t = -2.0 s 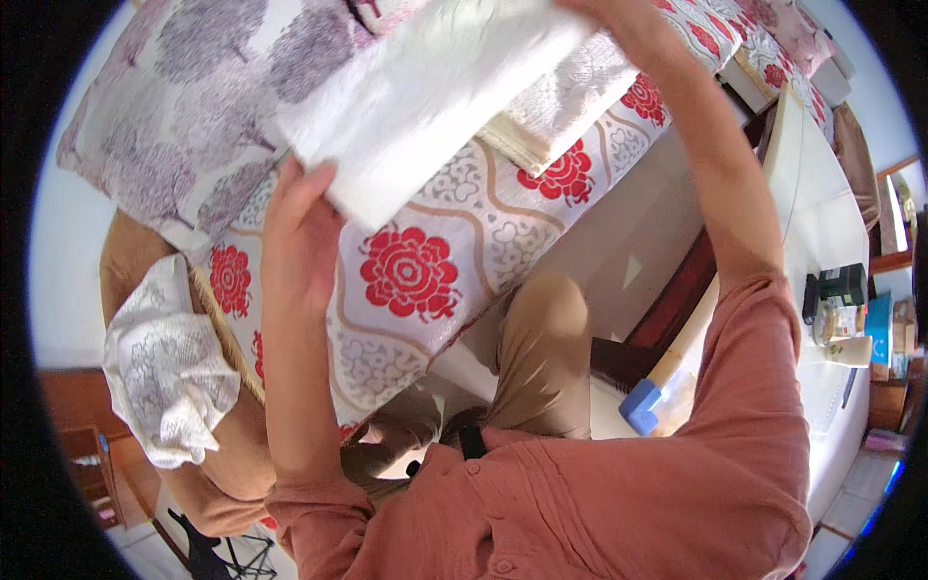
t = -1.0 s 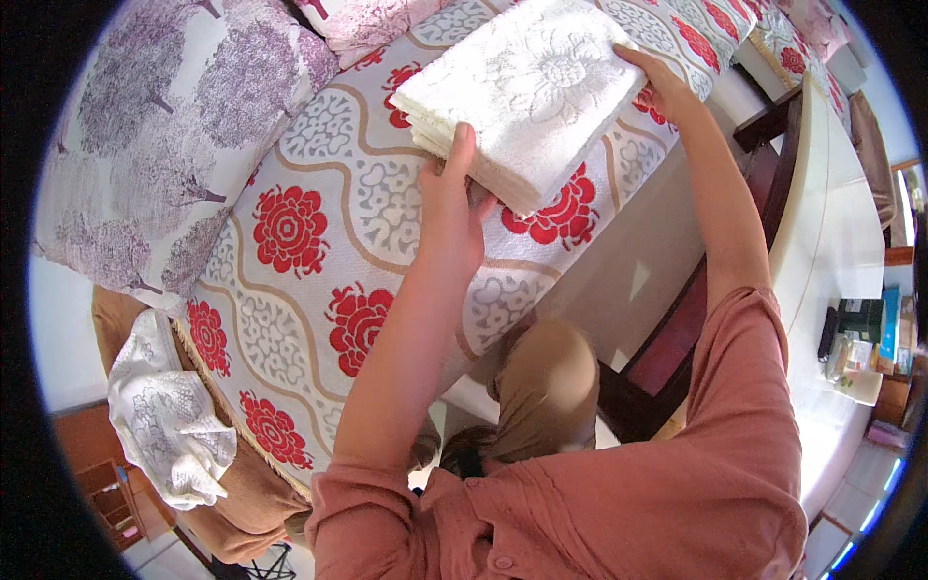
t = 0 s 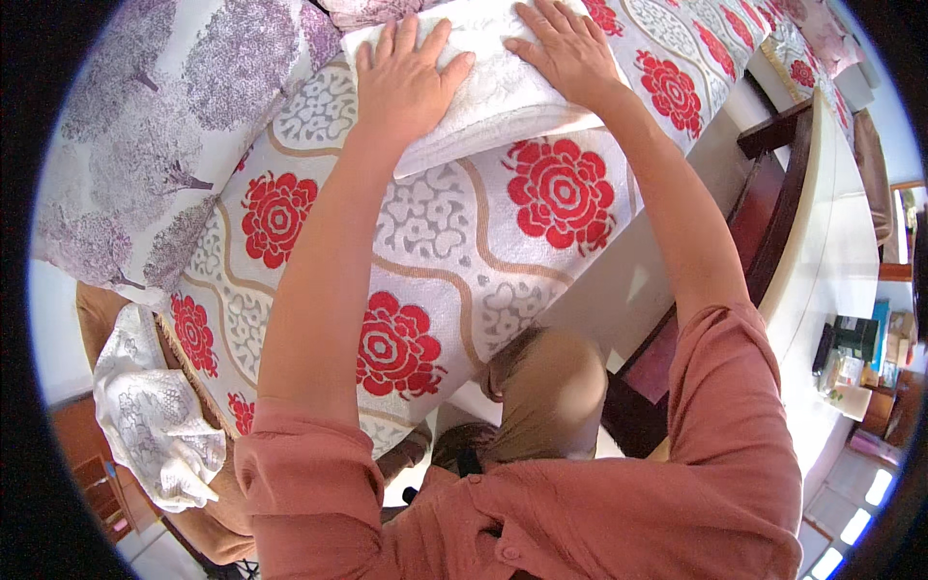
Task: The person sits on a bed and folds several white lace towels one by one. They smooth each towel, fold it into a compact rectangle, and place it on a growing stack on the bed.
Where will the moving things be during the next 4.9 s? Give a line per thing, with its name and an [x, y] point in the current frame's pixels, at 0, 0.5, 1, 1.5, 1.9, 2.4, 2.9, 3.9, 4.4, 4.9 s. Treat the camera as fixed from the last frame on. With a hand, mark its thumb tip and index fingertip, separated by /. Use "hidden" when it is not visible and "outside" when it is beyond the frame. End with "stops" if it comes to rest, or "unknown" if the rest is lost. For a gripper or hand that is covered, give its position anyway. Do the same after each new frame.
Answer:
folded white lace towel: [486, 70] [375, 185] stops
white floral lace towel: [152, 413] [152, 413] [156, 430] [211, 497] [244, 517] [238, 407] [105, 500] [286, 374] [288, 413] [312, 504]
left hand: [469, 62]/[443, 22] [400, 363]/[378, 321] [199, 484]/[187, 482] [317, 555]/[290, 560] [271, 578]/[259, 577] [192, 501]/[182, 489] unknown
right hand: [511, 49]/[524, 6] [566, 58]/[547, 40] [383, 255]/[360, 209] [295, 541]/[272, 539] [340, 579]/outside [203, 378]/[171, 329] unknown

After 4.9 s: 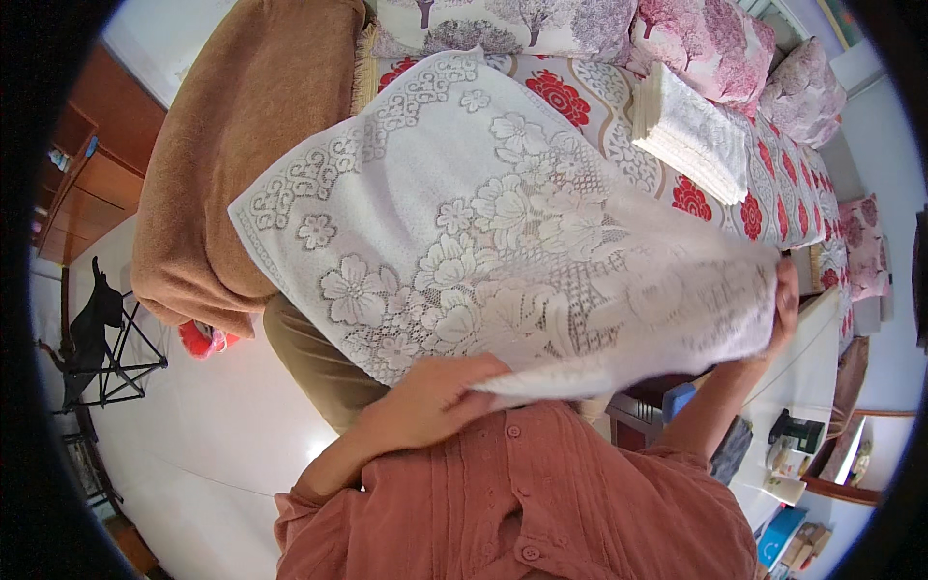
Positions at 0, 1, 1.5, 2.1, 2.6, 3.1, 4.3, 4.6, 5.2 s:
white floral lace towel: [486, 239] [416, 178] [432, 155] [437, 137] [537, 37] [463, 193] [457, 208] [460, 207] [458, 192]
left hand: [484, 394]/[502, 373] [374, 307]/[334, 295] [230, 319]/[230, 296] [134, 40]/[141, 33] [93, 116]/[99, 98] [242, 285]/[242, 269] [254, 304]/[244, 277] [256, 298]/[249, 274] [435, 187]/[437, 155]
right hand: [782, 288]/[767, 273] [581, 156]/[587, 139] [637, 117]/[633, 114] [725, 42]/[711, 24] [817, 130]/[801, 110] [645, 251]/[640, 241] [633, 264]/[637, 264] [629, 234]/[637, 235] [488, 186]/[494, 154]

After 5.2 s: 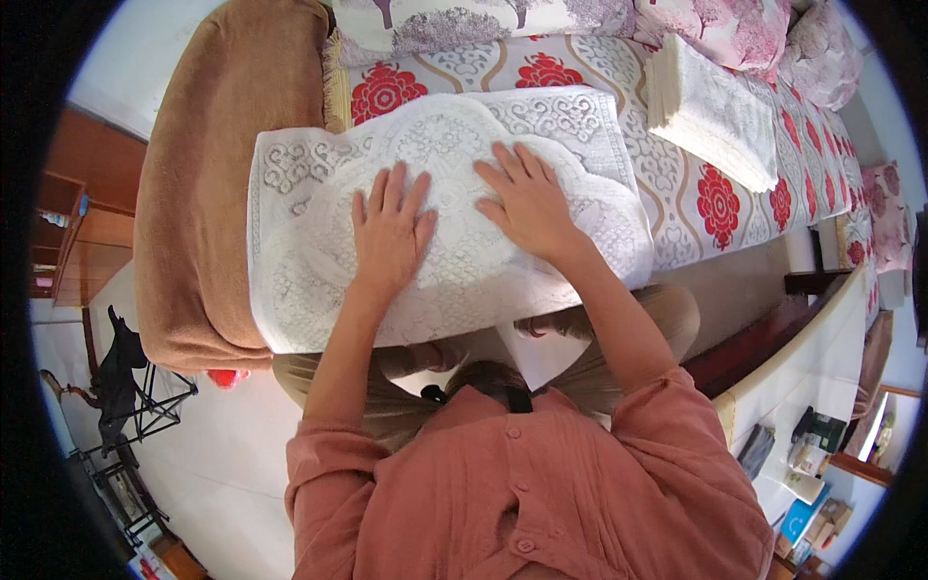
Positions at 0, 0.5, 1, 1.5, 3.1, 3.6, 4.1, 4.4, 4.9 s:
white floral lace towel: [452, 217] [445, 216] [443, 211] [444, 221] [496, 275] [512, 267] [466, 228] [329, 132] [421, 258]
left hand: [426, 214]/[423, 177] [335, 158]/[324, 128] [257, 142]/[242, 144] [253, 179]/[240, 166] [390, 235]/[376, 204] [484, 197]/[475, 177] [108, 129]/[125, 111] unknown
right hand: [486, 206]/[487, 167] [558, 113]/[574, 88] [589, 87]/[596, 78] [612, 128]/[627, 106] [545, 387]/[535, 382] [548, 391]/[534, 383] [790, 180]/[788, 157] [843, 105]/[849, 110] [690, 244]/[680, 244]

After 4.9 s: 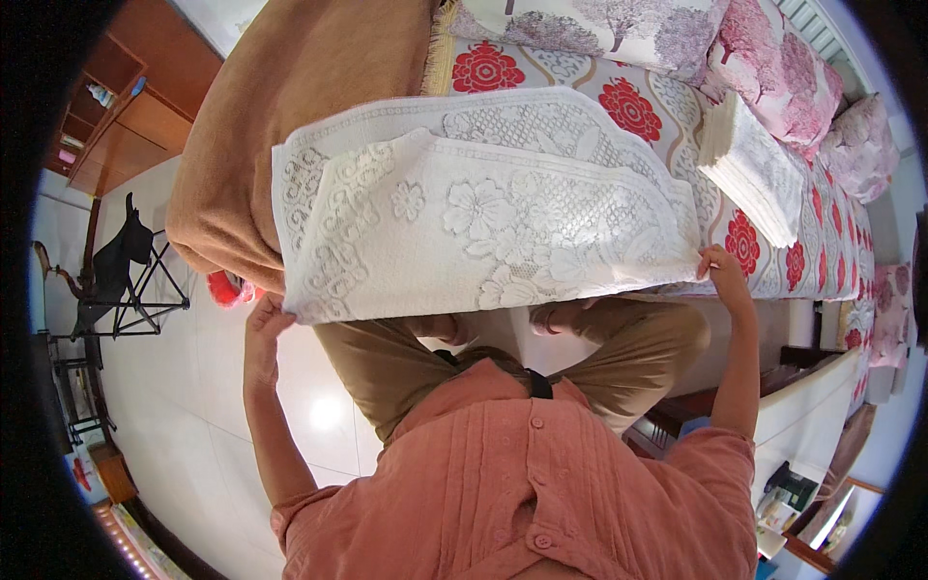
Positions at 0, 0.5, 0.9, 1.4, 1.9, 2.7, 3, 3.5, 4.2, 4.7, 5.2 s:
white floral lace towel: [486, 210] [469, 214] [467, 213] [470, 212] [476, 207] [438, 200] [444, 200] [451, 196] [482, 23] [487, 148] [458, 157]
left hand: [288, 315]/[294, 293] [311, 223]/[314, 223] [340, 182]/[321, 172] [329, 203]/[325, 158] [287, 200]/[281, 179] [276, 175]/[253, 160] [282, 173]/[270, 159] [264, 168]/[253, 151] [155, 34]/[147, 32] [267, 237]/[273, 224] [293, 242]/[287, 226]
right hand: [712, 272]/[703, 269] [625, 208]/[621, 192] [566, 205]/[573, 173] [581, 201]/[584, 172] [651, 174]/[656, 159] [581, 109]/[585, 99] [575, 114]/[580, 102] [595, 115]/[605, 105] [797, 25]/[809, 36] [664, 208]/[660, 197] [637, 229]/[637, 217]

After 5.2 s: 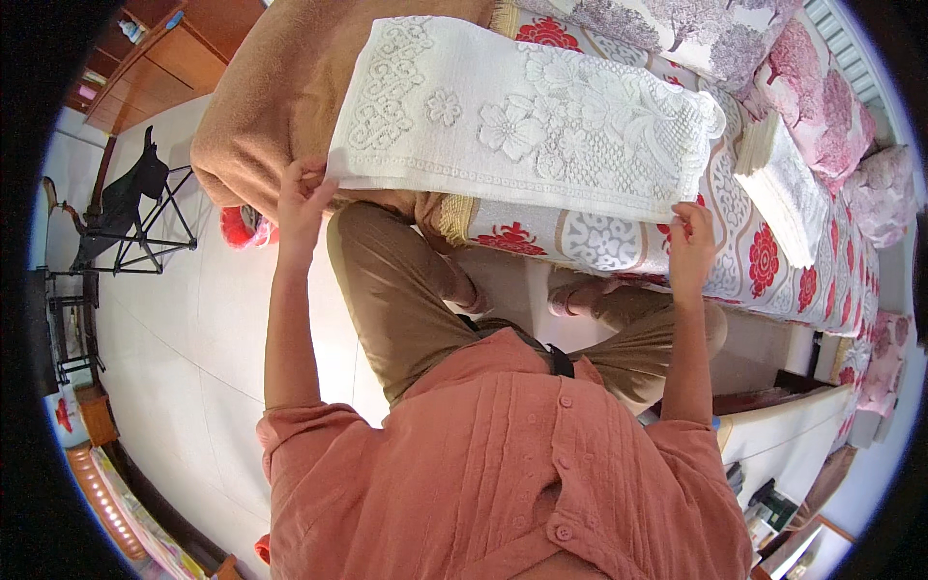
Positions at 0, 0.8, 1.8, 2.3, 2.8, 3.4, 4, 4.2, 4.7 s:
white floral lace towel: [522, 119] [516, 117] [527, 130] [547, 130] [572, 125] [567, 136] [544, 136] [541, 138] [530, 124]
left hand: [332, 179]/[328, 161] [330, 149]/[337, 136] [417, 72]/[403, 45] [407, 72]/[392, 47] [400, 74]/[391, 49] [399, 74]/[390, 49] [403, 73]/[385, 48] [404, 71]/[384, 48] [397, 64]/[384, 41]
right hand: [676, 222]/[677, 211] [609, 197]/[611, 188] [584, 157]/[604, 127] [714, 109]/[718, 98] [770, 124]/[768, 112] [650, 129]/[662, 102] [584, 83]/[601, 66] [554, 81]/[570, 54] [564, 162]/[575, 126]

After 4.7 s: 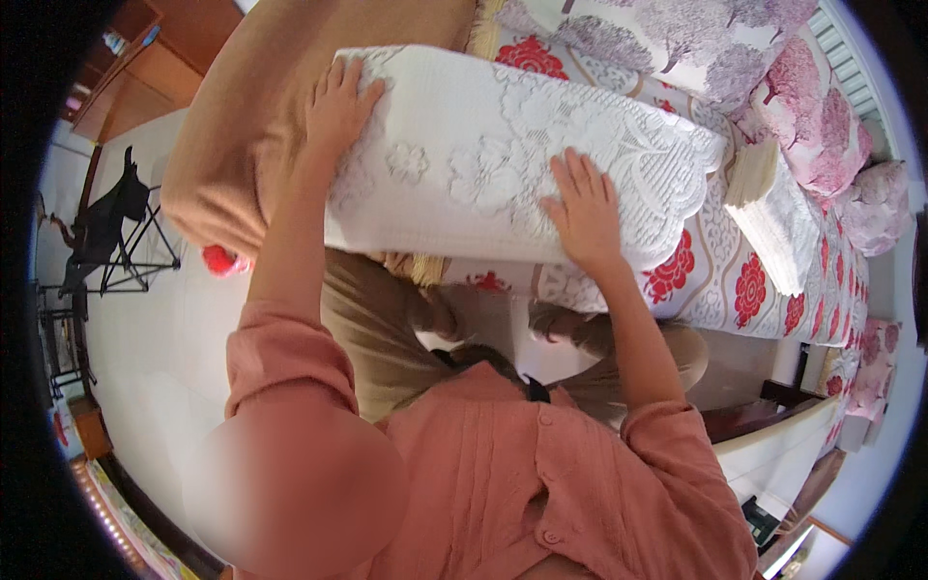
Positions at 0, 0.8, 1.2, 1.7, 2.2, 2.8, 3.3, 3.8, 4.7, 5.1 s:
white floral lace towel: [508, 159] [484, 165] [490, 165] [523, 179] [537, 177] [488, 160] [429, 141] [445, 151] stops
left hand: [366, 93]/[352, 67] [309, 239]/[304, 223] [309, 216]/[306, 210] [299, 215]/[292, 207] [281, 223]/[267, 210] [351, 106]/[374, 94] [373, 88]/[373, 78] [373, 77]/[367, 65] [390, 78]/[379, 71] [402, 82]/[377, 61]
right hand: [543, 201]/[556, 161] [555, 237]/[570, 199] [555, 240]/[571, 203] [650, 256]/[670, 241] [685, 221]/[686, 212] [621, 105]/[637, 68] [439, 187]/[441, 132] [558, 83]/[559, 69] [523, 136]/[530, 106] [501, 259]/[496, 238]

